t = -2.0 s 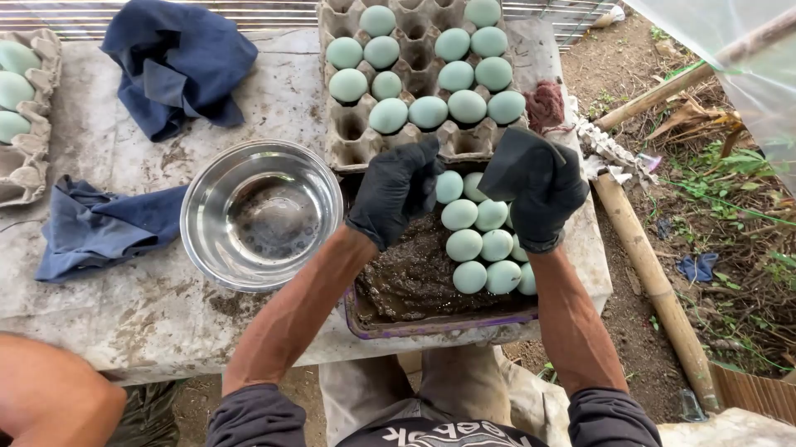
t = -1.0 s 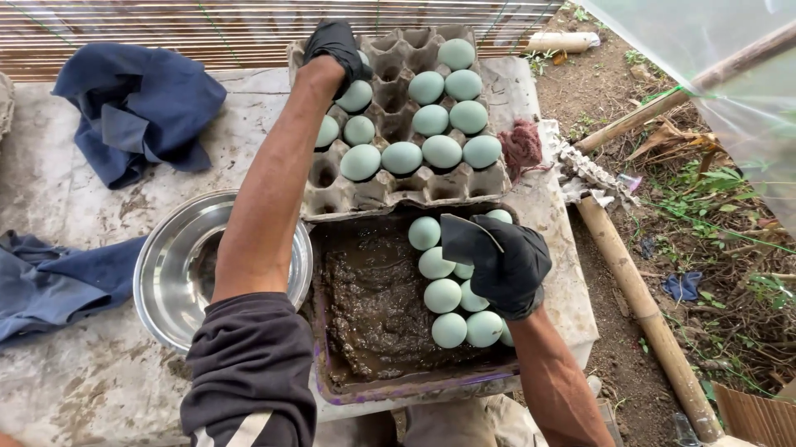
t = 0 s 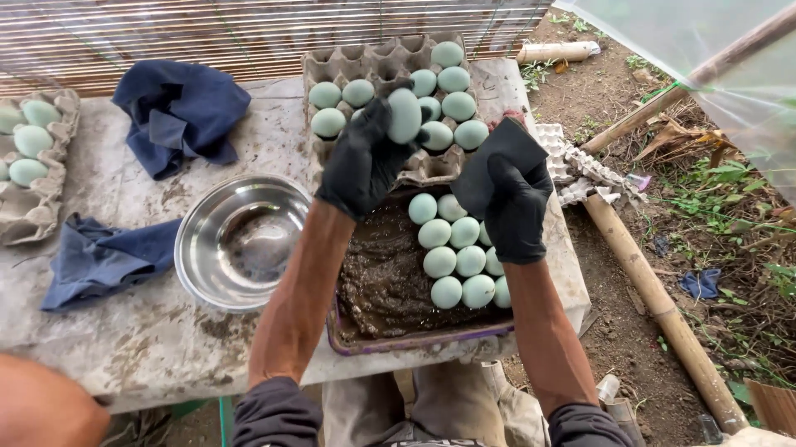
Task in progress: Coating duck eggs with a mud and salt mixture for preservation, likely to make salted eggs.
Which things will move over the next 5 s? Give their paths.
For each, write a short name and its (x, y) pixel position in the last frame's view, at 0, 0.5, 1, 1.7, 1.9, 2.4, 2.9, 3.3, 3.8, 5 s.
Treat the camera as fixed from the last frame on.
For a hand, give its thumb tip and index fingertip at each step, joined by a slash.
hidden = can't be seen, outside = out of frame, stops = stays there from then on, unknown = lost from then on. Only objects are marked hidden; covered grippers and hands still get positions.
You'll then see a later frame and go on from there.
pale blue-green duck egg: (403, 115) (410, 165) (409, 176) (404, 185) (406, 186) (408, 186) (403, 179) stops
dark sandpaper sheet: (494, 164) (479, 155) (438, 193) (432, 209) (436, 209) (460, 180) (456, 175) stops
left hand: (392, 90)/(404, 89) (396, 154)/(414, 140) (394, 168)/(409, 151) (396, 176)/(409, 153) (396, 179)/(411, 155) (395, 178)/(406, 150) (398, 177)/(400, 146) (396, 172)/(402, 148) (399, 175)/(402, 147) (393, 169)/(405, 146)
right hand: (494, 152)/(506, 148) (492, 158)/(505, 132) (411, 214)/(399, 186) (430, 220)/(415, 188) (433, 216)/(417, 184) (437, 218)/(421, 180) (433, 216)/(418, 177) (429, 221)/(410, 185) (433, 209)/(419, 172) (432, 214)/(417, 172)

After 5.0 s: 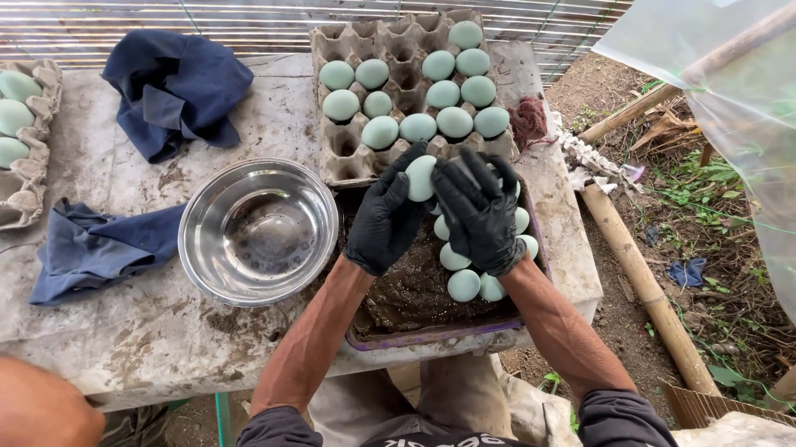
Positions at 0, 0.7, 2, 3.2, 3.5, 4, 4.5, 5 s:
right hand: (446, 212)/(431, 171) (436, 220)/(420, 189) (429, 232)/(408, 193) (442, 207)/(425, 172) (440, 205)/(424, 172) (431, 218)/(412, 186) (440, 207)/(426, 173) (433, 214)/(418, 181)

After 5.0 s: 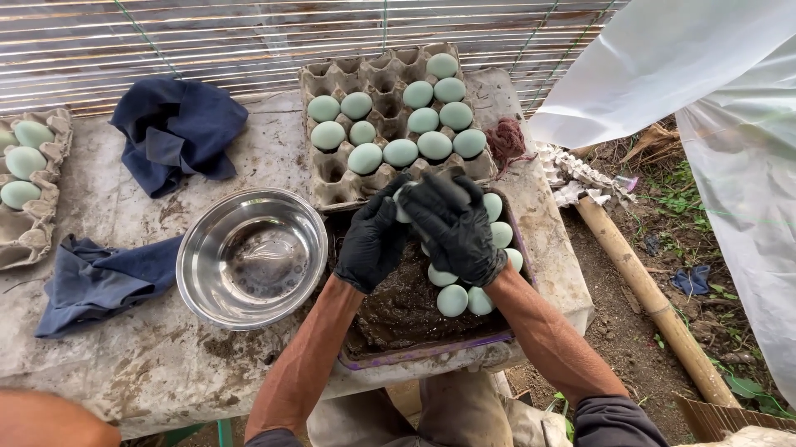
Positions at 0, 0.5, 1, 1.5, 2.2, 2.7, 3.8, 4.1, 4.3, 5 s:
left hand: (396, 194)/(401, 174) (399, 192)/(407, 172) (404, 201)/(405, 177) (405, 198)/(407, 176) (404, 204)/(408, 181) (396, 194)/(406, 173) (396, 200)/(403, 173) (410, 210)/(413, 182) (393, 200)/(402, 173) (394, 199)/(404, 174)
right hand: (416, 231)/(400, 200) (414, 233)/(397, 204) (424, 221)/(408, 186) (410, 234)/(393, 205) (427, 218)/(409, 183) (409, 242)/(385, 215) (421, 222)/(409, 189) (418, 228)/(398, 193) (418, 229)/(406, 195) (409, 239)/(389, 215)

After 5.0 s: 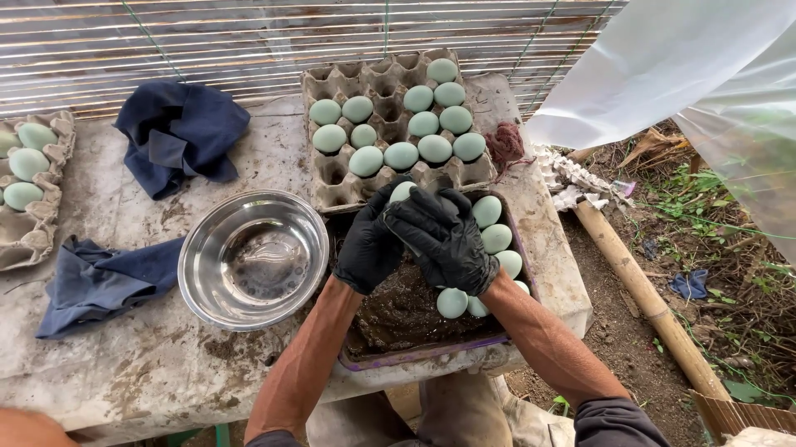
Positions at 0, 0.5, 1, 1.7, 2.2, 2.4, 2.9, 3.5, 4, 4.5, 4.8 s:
pale blue-green duck egg: (403, 196) (401, 195) (402, 200) (412, 213) (405, 197) (407, 213) (404, 207) (397, 193) (410, 210) (406, 206) (404, 203)
left hand: (394, 202)/(404, 178) (389, 197)/(398, 176) (392, 199)/(400, 174) (409, 213)/(412, 184) (394, 202)/(405, 177) (405, 211)/(410, 183) (394, 202)/(408, 178) (387, 193)/(399, 175) (404, 206)/(410, 180) (399, 201)/(409, 179) (394, 201)/(405, 179)
right hand: (409, 242)/(390, 218) (414, 239)/(394, 207) (415, 230)/(398, 202) (428, 219)/(417, 185) (410, 244)/(392, 213) (417, 234)/(400, 202) (415, 235)/(401, 207) (408, 252)/(388, 218) (424, 223)/(413, 191) (417, 232)/(401, 202) (416, 234)/(400, 204)

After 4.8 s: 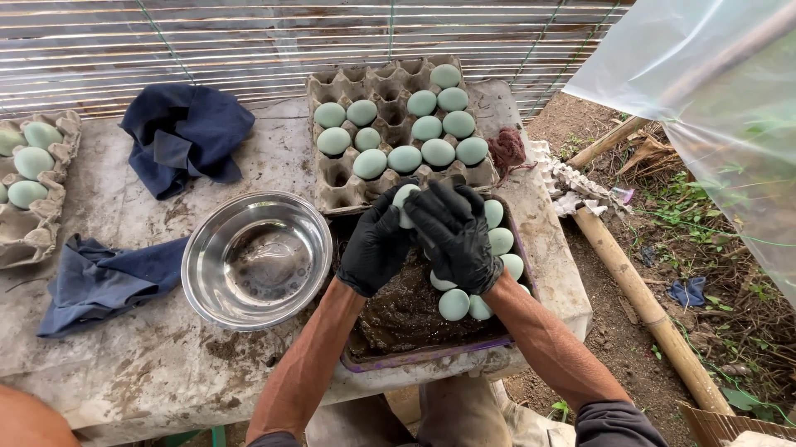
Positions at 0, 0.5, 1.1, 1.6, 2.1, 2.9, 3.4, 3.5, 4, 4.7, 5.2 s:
pale blue-green duck egg: (407, 205) (410, 212) (418, 217) (407, 199) (410, 211) stops
left hand: (397, 202)/(408, 181) (404, 208)/(414, 180) (411, 214)/(417, 189) (402, 204)/(407, 179) (408, 209)/(414, 182) (408, 208)/(414, 179) (410, 209)/(416, 186) (409, 209)/(416, 185) (400, 206)/(413, 185) stops
right hand: (419, 235)/(403, 205) (422, 233)/(408, 203) (432, 224)/(421, 191) (412, 240)/(399, 211) (424, 229)/(412, 199) (427, 221)/(420, 192) (425, 223)/(418, 196) (425, 223)/(416, 195) (418, 232)/(406, 203) (426, 232)/(413, 199) (437, 220)/(421, 188)

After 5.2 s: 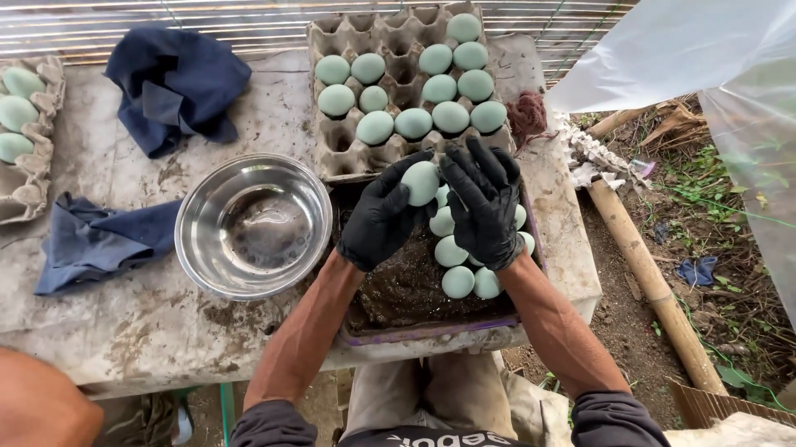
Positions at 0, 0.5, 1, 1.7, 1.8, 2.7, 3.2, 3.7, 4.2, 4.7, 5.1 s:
right hand: (452, 196)/(436, 159) (438, 208)/(424, 177) (433, 207)/(420, 174) (424, 210)/(412, 182) (437, 202)/(425, 170) (422, 208)/(411, 178) (433, 200)/(420, 166) (447, 192)/(436, 158) (422, 218)/(408, 187) (429, 211)/(416, 177) (440, 202)/(429, 163)

